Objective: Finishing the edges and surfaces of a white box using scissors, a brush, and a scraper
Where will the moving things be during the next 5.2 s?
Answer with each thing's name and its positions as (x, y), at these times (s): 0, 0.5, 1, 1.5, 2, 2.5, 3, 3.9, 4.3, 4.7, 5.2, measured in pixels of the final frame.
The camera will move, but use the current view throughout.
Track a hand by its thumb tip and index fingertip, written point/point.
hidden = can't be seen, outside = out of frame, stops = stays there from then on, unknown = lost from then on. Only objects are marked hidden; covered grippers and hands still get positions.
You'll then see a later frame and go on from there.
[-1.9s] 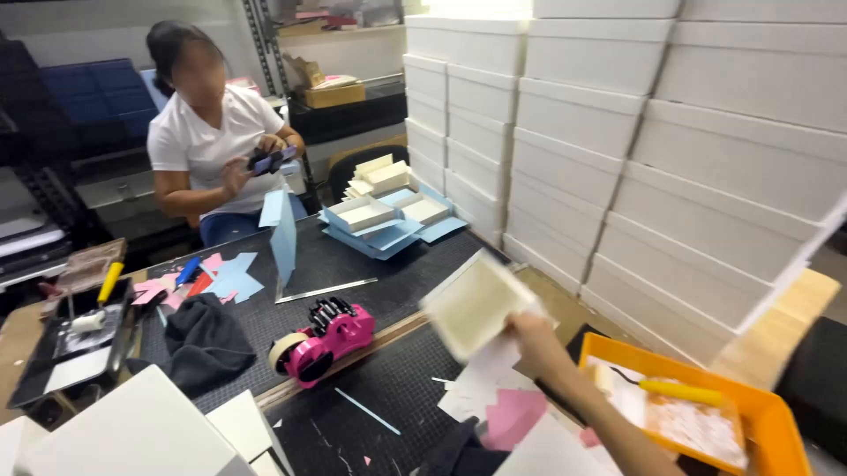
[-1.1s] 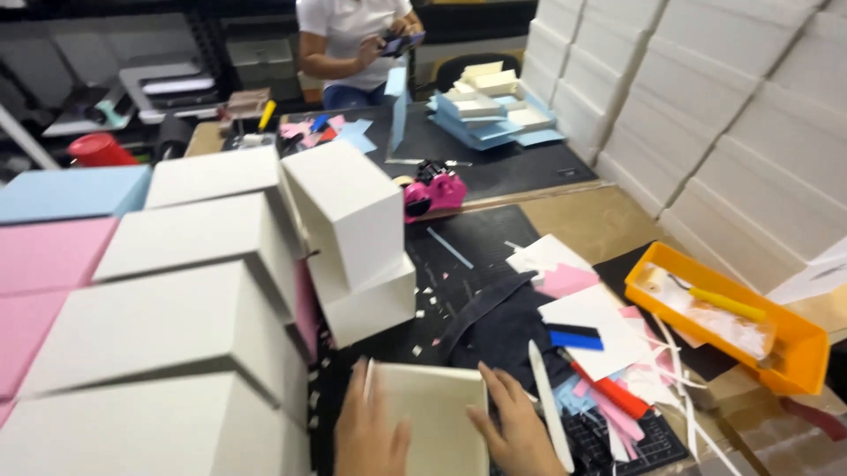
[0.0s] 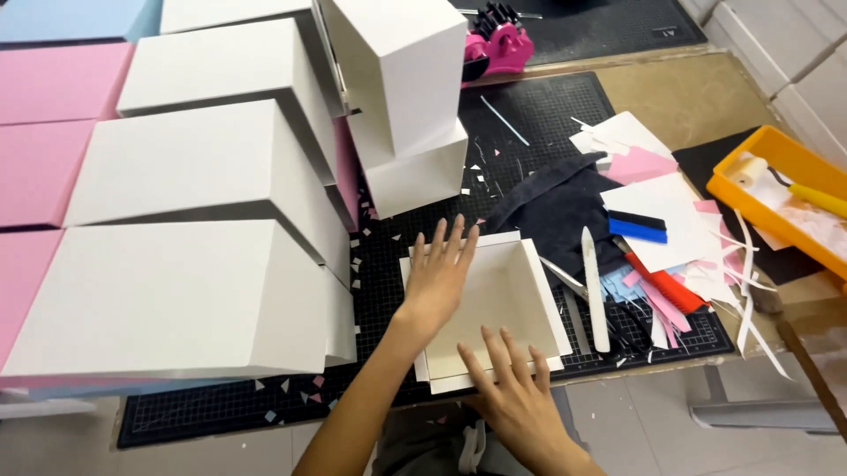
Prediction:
white cardboard box: (484, 312) (469, 313) (454, 302) (449, 310) (456, 304) (460, 299) (456, 302) (460, 301) stops
black-handled scissors: (598, 301) (598, 301) (598, 301) (689, 354) (715, 328) (617, 362) (558, 354) (558, 351) (556, 356) (630, 396) (611, 379)
left hand: (443, 271)/(476, 228) (399, 277)/(435, 239) (466, 338)/(483, 299) (518, 378)/(522, 361) (527, 371)/(534, 365) (523, 363)/(513, 365) (504, 376)/(514, 372) (520, 368)/(515, 371) stops
right hand: (472, 397)/(463, 347) (576, 351)/(575, 321) (619, 350)/(607, 305) (711, 396)/(683, 340) (700, 395)/(720, 336) (601, 425)/(612, 360) (515, 384)/(545, 361) (516, 379)/(545, 355) (523, 389)/(544, 355) (642, 439)/(629, 379) (640, 410)/(607, 362)

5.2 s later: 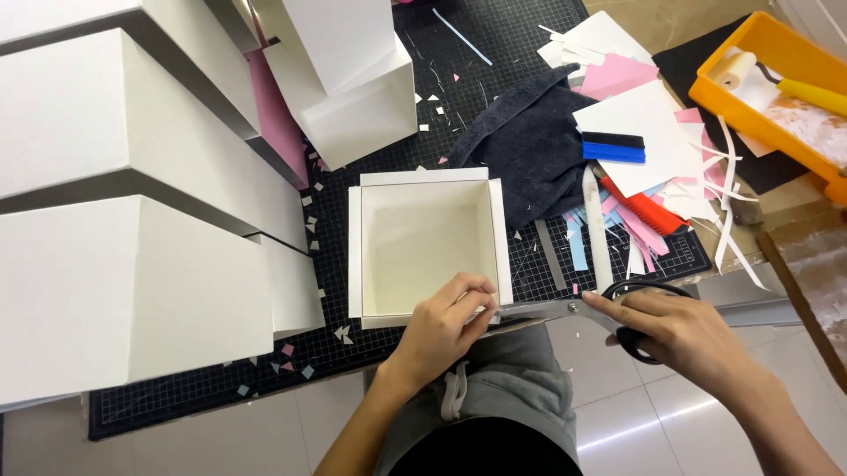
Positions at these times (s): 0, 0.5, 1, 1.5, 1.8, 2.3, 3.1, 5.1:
white cardboard box: (429, 247) (423, 247) (419, 252) (439, 293) (435, 262) (426, 258) (437, 249) (444, 197)
black-handled scissors: (589, 311) (623, 199) stops
left hand: (491, 307)/(489, 310) (343, 310)/(346, 309) (358, 362)/(359, 346) (337, 286)/(357, 268) (379, 267)/(359, 234) (414, 251)/(355, 207) (434, 205)/(429, 173) unknown
right hand: (619, 336)/(585, 293) (634, 239)/(627, 205) (496, 282)/(492, 288) (486, 244)/(470, 222) (500, 211)/(488, 184) (442, 261)/(458, 184) (426, 324)/(424, 282) outside/(844, 92)

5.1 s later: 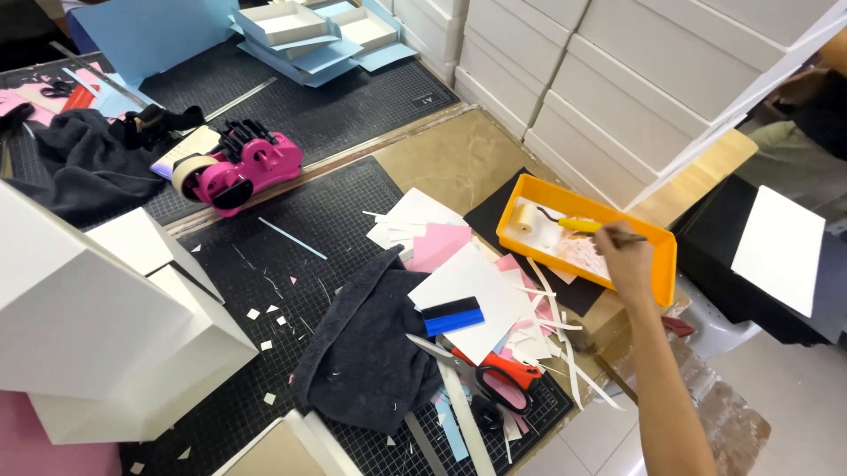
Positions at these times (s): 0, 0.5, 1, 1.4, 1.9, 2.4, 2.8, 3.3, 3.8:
white cardboard box: (294, 452) (294, 452) outside outside outside outside outside outside outside
wooden-handled glue brush: (614, 237) (657, 234) (680, 247) (458, 455) outside outside (429, 434) (434, 409) (432, 412)
right hand: (599, 232)/(598, 232) (642, 232)/(640, 231) (662, 232)/(661, 240) (457, 449)/(439, 446) outside outside (392, 435)/(387, 447) (407, 409)/(398, 422) (407, 412)/(400, 426)

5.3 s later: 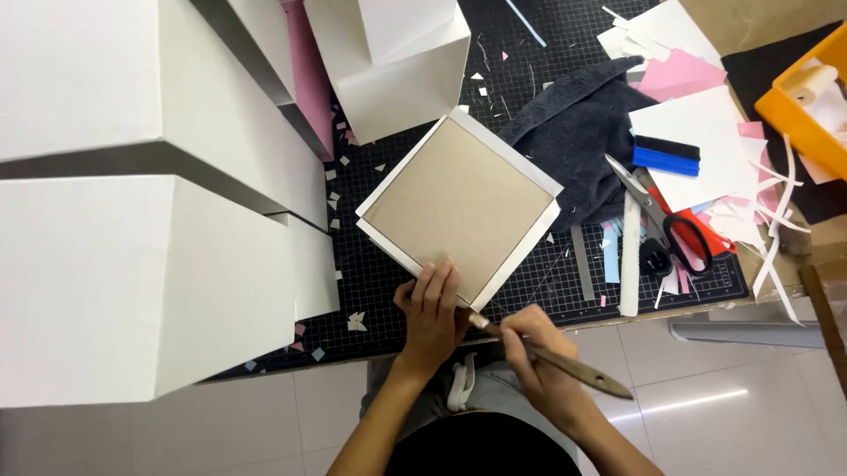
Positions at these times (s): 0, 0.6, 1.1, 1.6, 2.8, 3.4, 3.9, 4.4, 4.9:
wooden-handled glue brush: (549, 356) (532, 377) (586, 313) (670, 208) hidden (591, 327) (637, 269) (666, 209) (647, 219)
left hand: (473, 310)/(456, 274) (472, 310)/(460, 271) (477, 300)/(461, 270) (489, 313)/(466, 271) (418, 260)/(407, 259) (499, 302)/(485, 271) (506, 302)/(482, 274) stops
right hand: (506, 333)/(502, 341) (499, 337)/(499, 338) (543, 294)/(534, 292) (637, 190)/(624, 200) unknown

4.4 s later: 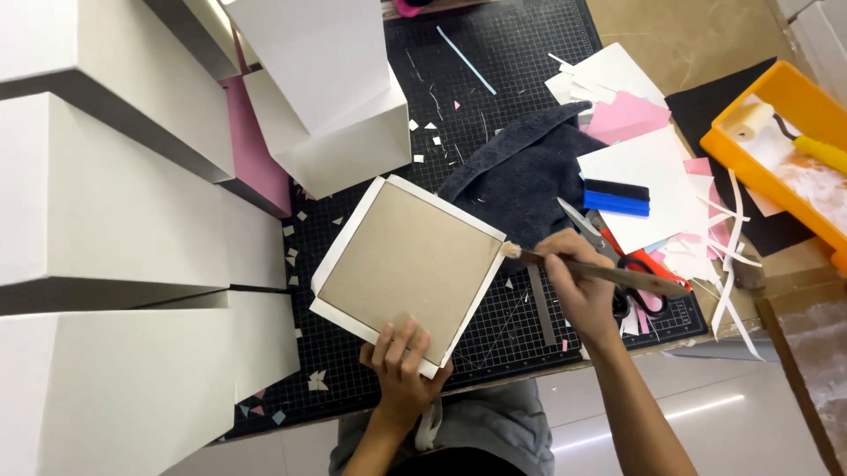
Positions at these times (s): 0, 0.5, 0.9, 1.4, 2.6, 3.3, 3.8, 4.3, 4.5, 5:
white cardboard box: (409, 274) (410, 274) (411, 270) (404, 275) (379, 294) (374, 293) stops
wooden-handled glue brush: (596, 271) (579, 281) (522, 402) (646, 325) hidden hidden hidden hidden hidden hidden
blue and black scraper: (617, 197) (617, 197) (617, 197) (617, 197) (466, 266) (484, 367) (435, 189) (432, 208) (417, 220) (416, 265)
left hand: (453, 356)/(425, 339) (452, 356)/(426, 337) (453, 364)/(425, 337) (434, 372)/(419, 344) (416, 234)/(405, 201) (414, 231)/(396, 199) (407, 231)/(395, 202) (386, 239)/(366, 190) (385, 246)/(362, 190) (381, 245)/(354, 189)
right hand: (550, 256)/(542, 261) (536, 265)/(529, 270) (472, 380)/(470, 385) (609, 307)/(596, 309) (463, 258)/(470, 240) (482, 374)/(469, 355) (438, 198)/(439, 162) (431, 206)/(433, 178) (417, 219)/(419, 193) (418, 259)/(418, 231)

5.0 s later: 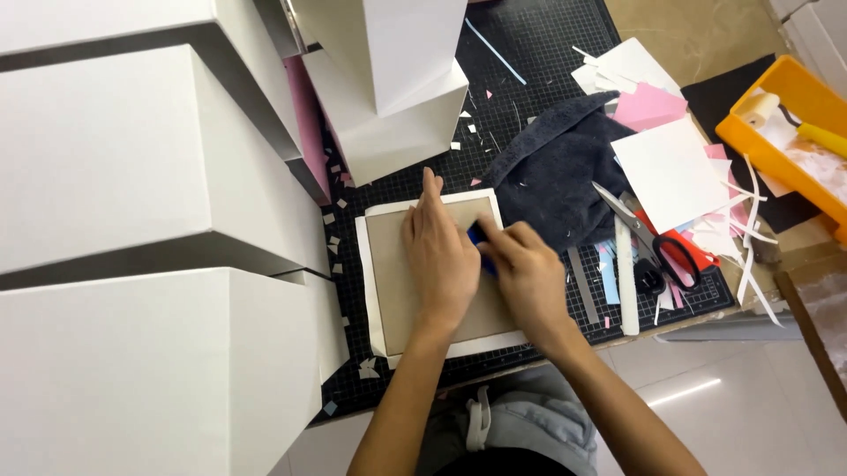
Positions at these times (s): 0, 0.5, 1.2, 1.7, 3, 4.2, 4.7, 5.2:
blue and black scraper: (484, 247) (522, 246) (516, 307) (530, 247) (520, 201) (504, 243) (515, 233) (504, 293)
left hand: (448, 227)/(425, 172) (448, 224)/(428, 171) (453, 223)/(432, 172) (496, 191)/(471, 165) (487, 201)/(463, 147) (467, 200)/(454, 141) (471, 191)/(455, 144) (473, 192)/(458, 146)
right hand: (484, 241)/(484, 213) (515, 252)/(516, 220) (518, 300)/(512, 268) (519, 249)/(526, 212) (512, 207)/(523, 160) (499, 245)/(492, 203) (503, 251)/(501, 208) (499, 298)/(495, 256)

